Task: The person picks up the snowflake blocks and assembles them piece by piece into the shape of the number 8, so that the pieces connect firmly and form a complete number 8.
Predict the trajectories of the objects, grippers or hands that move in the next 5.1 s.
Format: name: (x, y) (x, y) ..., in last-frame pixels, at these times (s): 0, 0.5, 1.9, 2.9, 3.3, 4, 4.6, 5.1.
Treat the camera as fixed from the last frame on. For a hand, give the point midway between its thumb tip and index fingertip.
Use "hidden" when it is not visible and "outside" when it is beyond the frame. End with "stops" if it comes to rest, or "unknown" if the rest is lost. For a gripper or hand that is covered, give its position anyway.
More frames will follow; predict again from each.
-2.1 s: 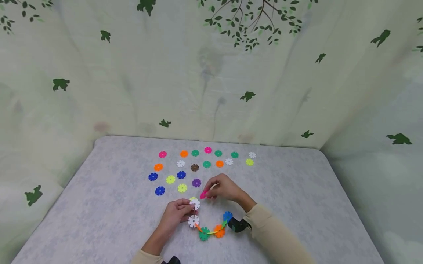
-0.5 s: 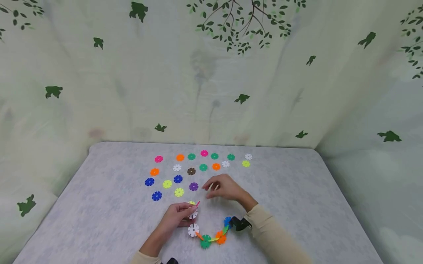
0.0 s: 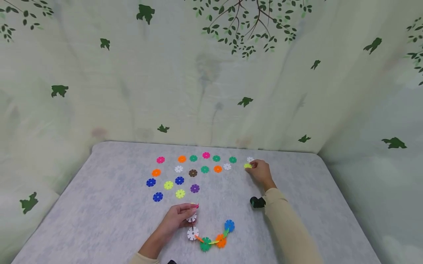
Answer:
chain of linked multicolored snowflake blocks: (206, 243) (206, 243) (207, 245) (208, 243) (207, 244) (216, 245) stops
pink snowflake block: (194, 206) (195, 206) (196, 209) (196, 207) (196, 208) (198, 213) stops
yellow snowflake block: (248, 166) (231, 177) (199, 202) (199, 200) (200, 201) (201, 205) stops
white snowflake block: (251, 159) (251, 159) (251, 159) (251, 159) (251, 159) (251, 159) (250, 161) (213, 193)
right hand: (242, 167) (225, 177) (193, 199) (193, 197) (193, 197) (215, 175) (241, 162) (206, 194)

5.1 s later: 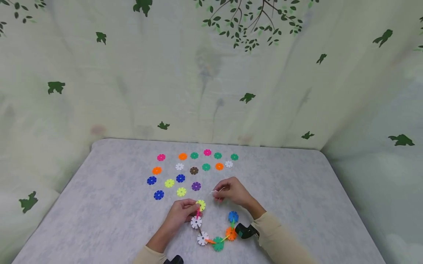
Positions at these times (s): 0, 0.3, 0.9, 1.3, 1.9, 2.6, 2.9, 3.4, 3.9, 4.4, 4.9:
chain of linked multicolored snowflake blocks: (218, 244) (218, 244) (219, 243) (218, 244) (219, 243) (225, 241) (225, 239) (226, 241) stops
pink snowflake block: (198, 213) (198, 214) (198, 213) (197, 213) (197, 214) (199, 219) (198, 219) (196, 224) stops
yellow snowflake block: (201, 205) (200, 206) (200, 205) (200, 205) (200, 205) (199, 212) (198, 212) (196, 216) stops
white snowflake block: (214, 192) (210, 199) (208, 200) (207, 200) (205, 202) (204, 204) (202, 204) (200, 207) stops
orange snowflake block: (219, 166) (219, 166) (219, 166) (219, 166) (219, 166) (219, 166) (219, 166) (218, 171) (210, 193) (206, 199) (205, 201)
right hand: (207, 193) (203, 200) (202, 200) (201, 199) (199, 200) (203, 193) (214, 169) (213, 171) (203, 190) (199, 196) (197, 198)

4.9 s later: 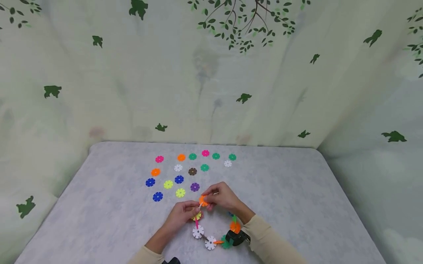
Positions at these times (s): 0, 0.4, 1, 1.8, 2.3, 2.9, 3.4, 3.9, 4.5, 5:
white snowflake block: (228, 164) (228, 164) (227, 165) (209, 200) (204, 202) stops
green snowflake block: (233, 157) (233, 157) (233, 157) (233, 157) (233, 157) (233, 157) (232, 157) (225, 171) (213, 198) (213, 197)
right hand: (196, 198) (209, 178) (222, 166) (204, 202) (199, 202) (221, 174) (227, 158) (220, 169) (208, 195) (208, 195)

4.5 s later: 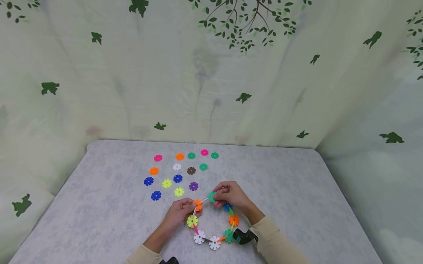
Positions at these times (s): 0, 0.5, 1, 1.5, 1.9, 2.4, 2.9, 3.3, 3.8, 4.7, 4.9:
yellow snowflake block: (192, 221) (193, 221) (193, 221) (192, 221) (192, 223) (192, 227) stops
white snowflake block: (194, 212) (195, 211) (195, 212) (195, 212) (194, 214) (194, 218) stops
orange snowflake block: (198, 205) (198, 205) (197, 205) (198, 205) (198, 209) (198, 214) stops
green snowflake block: (215, 155) (215, 155) (215, 155) (215, 155) (215, 155) (215, 155) (215, 155) (214, 158) (213, 171) (213, 200) (213, 200)
left hand: (191, 204) (191, 203) (191, 204) (191, 204) (195, 200) (201, 202) (199, 202) (199, 201) stops
right hand: (207, 194) (207, 194) (206, 196) (205, 197) (204, 197) (203, 197) (214, 162) (209, 158) (208, 173) (207, 201) (207, 200)

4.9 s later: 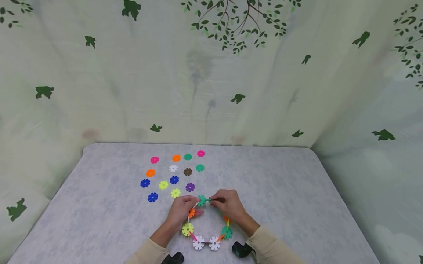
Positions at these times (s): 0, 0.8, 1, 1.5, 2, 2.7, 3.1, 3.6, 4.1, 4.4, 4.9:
right hand: (203, 201) (203, 200) (203, 201) (203, 200) (214, 195) (216, 200) (217, 199) (216, 199) stops

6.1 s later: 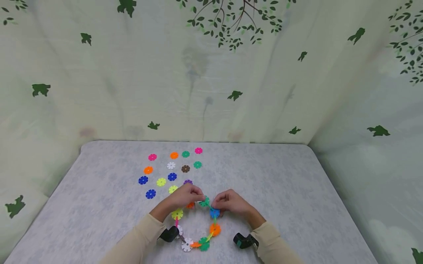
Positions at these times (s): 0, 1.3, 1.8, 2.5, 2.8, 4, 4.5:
chain of linked multicolored snowflake blocks: (204, 243) (193, 241) (188, 238) (171, 247) (163, 245) (161, 243) (159, 243)
pink snowflake block: (177, 222) hidden (172, 209) (152, 219) (145, 216) (144, 213) (144, 211)
yellow snowflake block: (177, 213) hidden (176, 201) (156, 210) (149, 207) (147, 204) (147, 203)
orange snowflake block: (191, 205) (192, 194) (190, 194) (170, 201) (163, 198) stops
white snowflake block: hidden hidden (198, 196) (177, 204) (170, 201) stops
green snowflake block: (205, 202) (205, 200) (204, 200) (184, 204) (177, 203) stops
green snowflake block: (210, 207) (208, 208) (207, 208) (188, 212) (180, 210) stops
purple snowflake block: (188, 182) (188, 182) (188, 182) (188, 182) (187, 184) (186, 186) (179, 192)
left hand: (198, 199) (190, 199) (194, 203) (175, 207) (168, 205) (170, 202) (171, 202)
right hand: (206, 207) (204, 210) (203, 210) (190, 204) (184, 185) (181, 185) (175, 189)

